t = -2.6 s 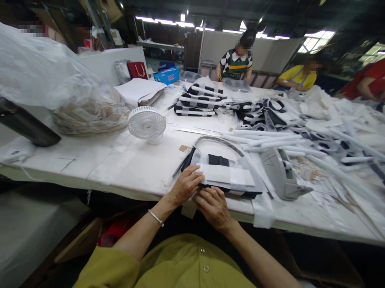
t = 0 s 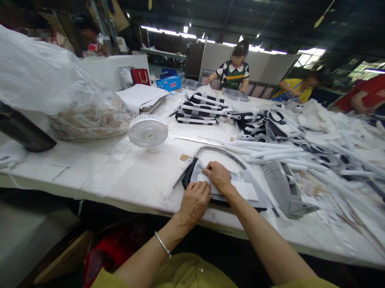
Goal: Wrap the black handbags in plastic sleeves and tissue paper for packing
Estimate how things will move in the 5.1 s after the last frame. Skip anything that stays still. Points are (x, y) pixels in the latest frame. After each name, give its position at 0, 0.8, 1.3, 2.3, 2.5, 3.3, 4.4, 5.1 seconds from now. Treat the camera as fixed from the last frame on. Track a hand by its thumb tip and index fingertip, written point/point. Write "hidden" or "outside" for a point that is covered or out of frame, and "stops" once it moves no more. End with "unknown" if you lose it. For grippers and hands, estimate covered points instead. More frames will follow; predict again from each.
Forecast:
left hand: (210, 194)/(212, 186) (209, 194)/(211, 187) (208, 191)/(211, 185) (207, 192)/(211, 186) (208, 193)/(211, 186) (209, 194)/(210, 186) (209, 195)/(211, 186) (217, 177)/(217, 170)
right hand: (204, 170)/(207, 171) (221, 159)/(220, 163) unknown

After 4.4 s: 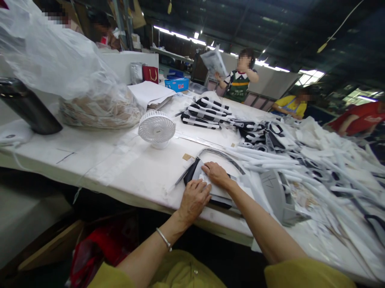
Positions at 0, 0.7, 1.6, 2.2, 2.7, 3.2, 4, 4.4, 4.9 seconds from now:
black handbag wrapped in white sheets: (220, 186) (223, 186) (223, 186) (224, 185) (224, 186) (228, 188) (240, 194) (245, 195) (246, 197)
long white foam tube: hidden hidden hidden hidden (274, 158) (279, 282) outside outside outside
left hand: (210, 195)/(212, 186) (220, 179)/(220, 172) (187, 185)/(198, 179) (189, 184)/(199, 182) (191, 184)/(200, 181) (209, 204)/(208, 203) (224, 213)/(231, 216) (229, 214)/(234, 216) (233, 218)/(237, 222)
right hand: (204, 165)/(204, 168) (227, 192)/(225, 178) (272, 200)/(266, 192) (258, 170)/(253, 169) (255, 155)/(253, 150) (254, 231)/(244, 229) (243, 235)/(233, 235) (255, 246)/(239, 230) (246, 239)/(237, 223)

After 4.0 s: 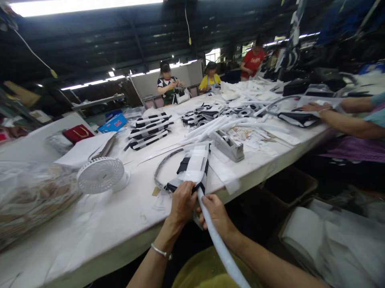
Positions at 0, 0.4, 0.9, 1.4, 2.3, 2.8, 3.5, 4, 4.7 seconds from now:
long white foam tube: (219, 242) (219, 242) (226, 243) (230, 242) (234, 241) (226, 217) (220, 203) (209, 209) (200, 211)
left hand: (191, 190)/(196, 188) (195, 188)/(199, 186) (198, 188)/(202, 188) (199, 188)/(203, 187) (203, 191)/(207, 190) (203, 192)/(208, 193) (202, 193)/(206, 193) (197, 195)/(202, 193) (192, 199)/(195, 198)
right hand: (202, 194)/(204, 199) (209, 193)/(207, 192) (206, 194)/(205, 189) (217, 192)/(212, 187) (212, 197)/(212, 198) (209, 186)/(211, 188) (208, 184)/(212, 185) (206, 193)/(209, 194) (201, 175)/(203, 174)

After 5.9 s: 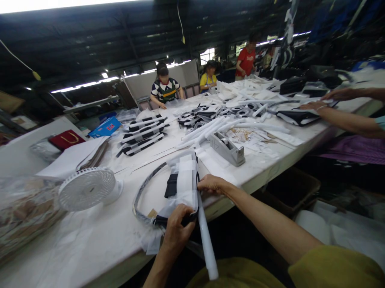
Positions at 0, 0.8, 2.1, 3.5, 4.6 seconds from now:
black handbag wrapped in white sheets: (183, 186) (184, 187) (175, 192) (167, 195) (162, 198)
long white foam tube: (205, 234) (201, 219) (179, 222) hidden hidden
left hand: (190, 219)/(193, 218) (190, 221)/(191, 221) (166, 229)/(166, 229) (144, 236)/(143, 227) (160, 223)/(158, 203)
right hand: (198, 191)/(202, 189) (200, 189)/(203, 191) (202, 167)/(196, 160) (203, 174)/(205, 173) (179, 208)/(162, 199)

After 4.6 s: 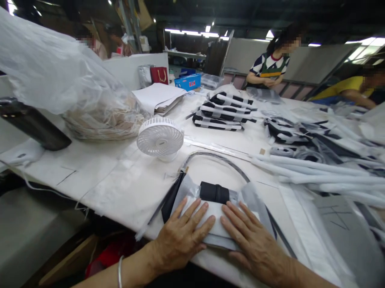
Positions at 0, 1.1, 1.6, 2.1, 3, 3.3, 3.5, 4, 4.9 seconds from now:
black handbag wrapped in white sheets: (217, 214) (218, 220) (216, 217) (218, 221) (217, 231) (215, 243) (220, 253) outside (268, 269)
left hand: (201, 244)/(213, 221) (164, 224)/(166, 203) (152, 213)/(161, 203) (169, 224)/(183, 213) (175, 234)/(182, 209) (182, 252)/(179, 210) (173, 278)/(172, 219) outside/(184, 238) (231, 284)/(228, 238)
right hand: (229, 249)/(219, 222) (268, 276)/(243, 266) unknown

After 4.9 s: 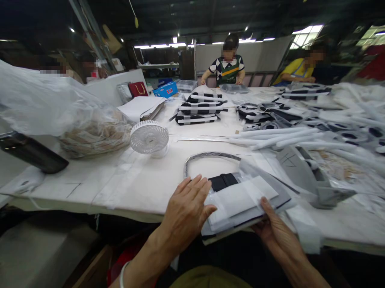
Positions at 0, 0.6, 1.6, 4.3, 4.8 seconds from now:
black handbag wrapped in white sheets: (239, 200) (235, 201) (252, 165) hidden hidden
coiled black strap in plastic: hidden hidden hidden (273, 119) (238, 140)
left hand: (212, 209)/(209, 188) (223, 207)/(218, 183) (190, 187)/(194, 174) unknown
right hand: (258, 200)/(260, 197) (258, 200)/(257, 197) (275, 164)/(278, 162) (278, 115)/(278, 113) (237, 144)/(241, 147)

